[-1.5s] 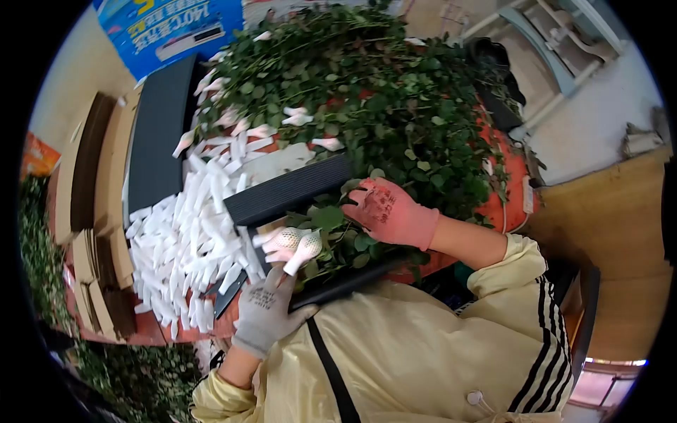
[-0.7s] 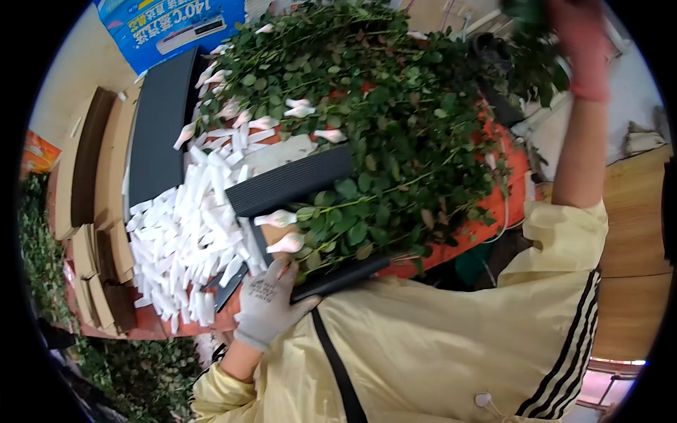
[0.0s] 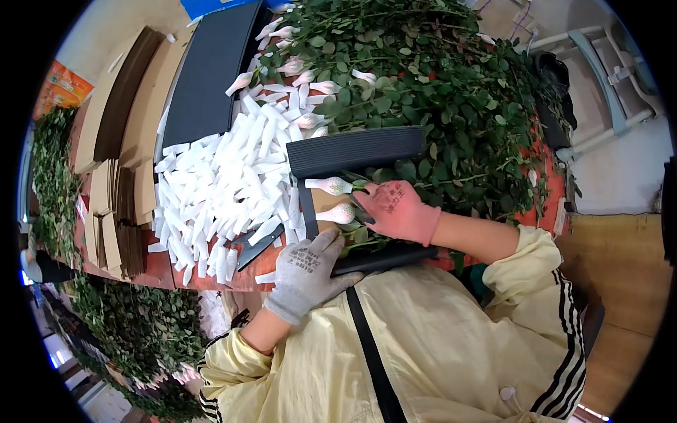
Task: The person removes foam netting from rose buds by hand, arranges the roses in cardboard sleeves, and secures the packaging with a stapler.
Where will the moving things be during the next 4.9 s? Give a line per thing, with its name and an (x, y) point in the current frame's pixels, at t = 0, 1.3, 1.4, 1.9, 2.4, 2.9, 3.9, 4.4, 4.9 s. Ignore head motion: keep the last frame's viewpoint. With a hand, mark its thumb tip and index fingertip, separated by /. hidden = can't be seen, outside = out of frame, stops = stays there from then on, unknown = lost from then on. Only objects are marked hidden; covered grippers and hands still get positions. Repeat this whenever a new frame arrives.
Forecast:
pink rose with leafy stem: (340, 215) (341, 207) (339, 211) (329, 231) (312, 230) (332, 236) stops
pink rose with large open bud: hidden (334, 235) (337, 223) (331, 214) (329, 208) (330, 216) (330, 217) (326, 212) hidden
left hand: (360, 276)/(340, 237) (320, 216)/(323, 201) (319, 221)/(321, 209) (309, 237)/(309, 227) (269, 240)/(268, 231) (306, 234)/(307, 229) (351, 279)/(350, 245) (349, 280)/(345, 247) (353, 259)/(333, 221)
right hand: (370, 222)/(365, 200) (378, 233)/(359, 220) (384, 224)/(364, 209) (369, 232)/(357, 217) (365, 224)/(359, 220) (367, 232)/(362, 227) (361, 232)/(359, 227) (358, 221)/(350, 202) (363, 207)/(355, 183)

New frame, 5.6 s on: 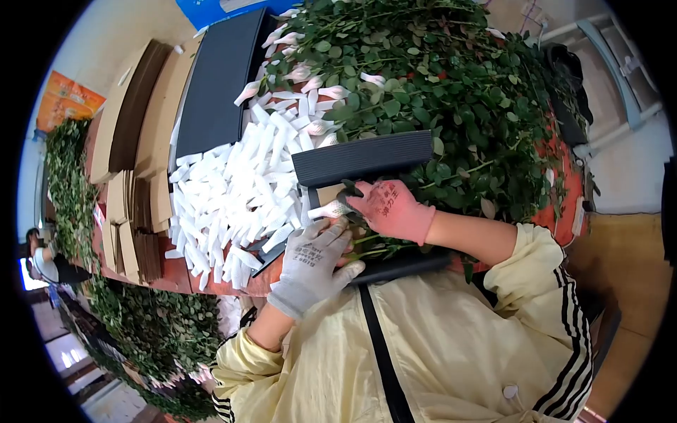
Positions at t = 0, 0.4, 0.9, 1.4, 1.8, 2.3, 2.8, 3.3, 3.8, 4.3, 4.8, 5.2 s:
pink rose with full bud: (317, 127) (317, 127) (317, 127) (320, 128) (322, 138) (329, 165) (330, 190) stops
left hand: (357, 265)/(346, 231) (314, 211)/(313, 207) (329, 229)/(332, 205) (352, 240)/(344, 207) (357, 245)/(342, 206) (360, 250)/(343, 208) (359, 256)/(342, 214) (355, 254)/(339, 217) (314, 191)/(308, 201) (310, 192)/(312, 206) (281, 230)/(280, 216) (322, 237)/(314, 197)
right hand: (367, 214)/(353, 199) (369, 207)/(355, 194) (367, 213)/(353, 200) (357, 112)/(353, 109) outside (429, 159)/(408, 139) (389, 196)/(366, 184) (369, 200)/(354, 185) (370, 200)/(353, 184) (367, 195)/(351, 183) (371, 202)/(358, 188) (378, 219)/(370, 194)

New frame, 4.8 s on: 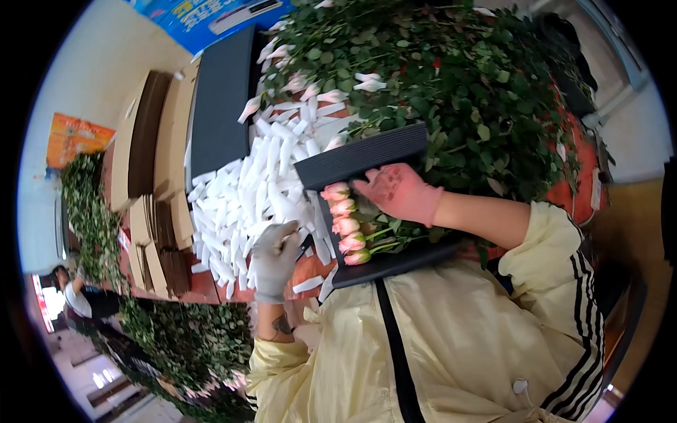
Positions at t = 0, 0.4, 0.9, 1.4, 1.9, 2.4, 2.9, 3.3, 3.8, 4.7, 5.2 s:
left hand: (293, 234)/(291, 222) (334, 237)/(323, 200) (344, 248)/(326, 198) (341, 247)/(323, 202) (350, 248)/(348, 235) (357, 251)/(353, 235) (355, 256)/(347, 242) (342, 286)/(334, 262) (373, 284)/(368, 255) (343, 232)/(342, 237) (344, 236)/(337, 237)
right hand: (376, 199)/(362, 187) (383, 215)/(372, 192) (384, 206)/(370, 186) (376, 198)/(355, 185) (382, 254)/(381, 238) (403, 223)/(391, 209) (420, 271)/(414, 247) (394, 242)/(381, 223) (386, 238)/(378, 230) (391, 242)/(376, 223) (389, 246)/(377, 226)

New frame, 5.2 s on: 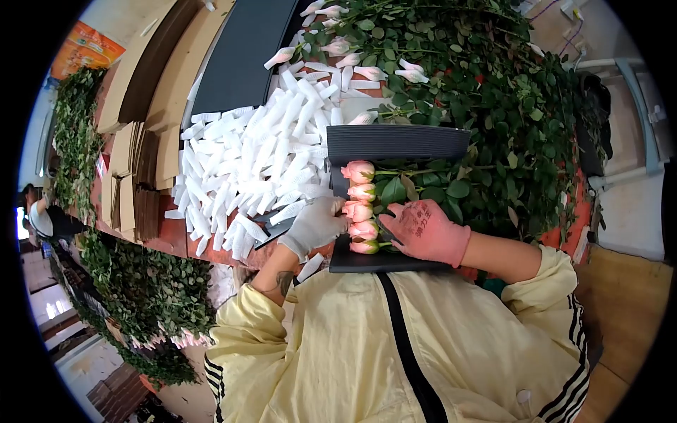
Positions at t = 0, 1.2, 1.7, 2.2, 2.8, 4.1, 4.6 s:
black corrugated wrapping sheet: (396, 197) (396, 197) (396, 197) (396, 197) (396, 197) (392, 202) (398, 271)
pink rose with full bud: (359, 172) (359, 172) (359, 172) (359, 172) (359, 172) (371, 183) (371, 183)
left hand: (347, 220)/(339, 219) (393, 270)/(381, 238) (393, 272)/(381, 239) (393, 260)/(375, 220) (393, 250)/(377, 205) (332, 281)/(335, 273) (339, 318)/(338, 324)
right hand: (396, 243)/(388, 219) (394, 227)/(382, 203) (398, 224)/(388, 207) (396, 211)/(390, 188) (399, 196)/(389, 174) (455, 251)/(466, 222) (447, 327)/(448, 288)

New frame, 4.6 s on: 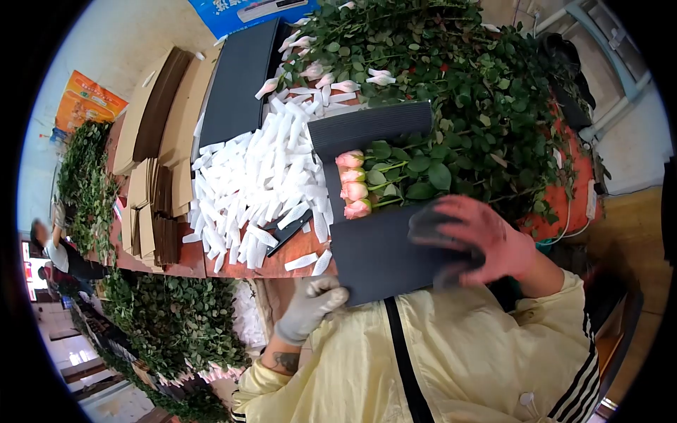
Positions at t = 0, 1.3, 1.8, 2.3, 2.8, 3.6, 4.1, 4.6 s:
black corrugated wrapping sheet: (389, 227) (375, 179) (380, 181) stops
small brown cardboard card: hidden (175, 192) (180, 180) (155, 153) (375, 170) (363, 184) stops
black stapler: (289, 232) (289, 232) (289, 232) (289, 232) (289, 232) (289, 232) (289, 232) (267, 227)
left hand: (343, 285)/(345, 298) (192, 230)/(180, 228) (186, 187)/(176, 193) (169, 179)/(175, 184) (319, 179)/(314, 185) (345, 208)/(326, 187) (326, 234)/(317, 208) (273, 236)/(265, 210)
right hand: (450, 272)/(436, 226) (378, 194)/(355, 164) (379, 198)/(362, 170) (379, 194)/(366, 162) (378, 147)/(368, 136) (375, 166)/(391, 167) (370, 191)/(356, 181) (373, 189)/(357, 180)

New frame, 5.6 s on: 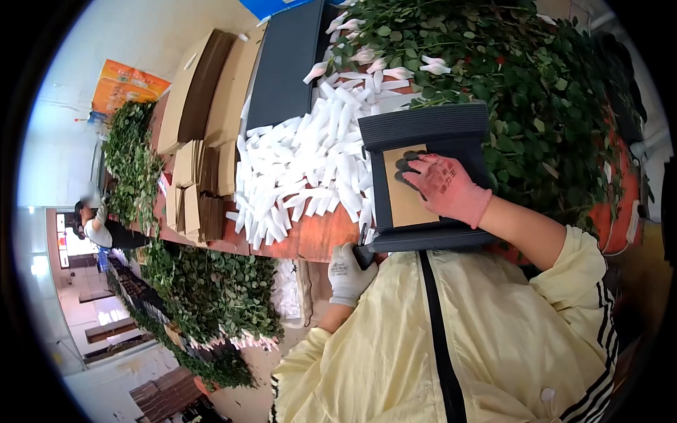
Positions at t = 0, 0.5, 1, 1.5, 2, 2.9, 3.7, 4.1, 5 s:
black corrugated wrapping sheet: (429, 180) (431, 182) (430, 181) (428, 177) (430, 178) (429, 178) (445, 151) (445, 137) (466, 149)
black stapler: (362, 255) (323, 252) (351, 237) (309, 203) (325, 151) (292, 189) (359, 183) hidden hidden
left hand: (369, 261)/(350, 244) (328, 248)/(321, 243) (356, 258)/(335, 234) (314, 214)/(301, 188) (316, 168)/(300, 141) (311, 198)/(290, 172) (357, 143)/(331, 110) (400, 141)/(378, 112) (404, 128)/(388, 107)
right hand: (422, 194)/(407, 177) (422, 191)/(408, 173) (422, 192)/(407, 174) (425, 192)/(409, 181) (423, 194)/(414, 180) (424, 192)/(408, 175) (488, 85)/(475, 51) (490, 66)/(479, 54) (491, 87)/(476, 61)

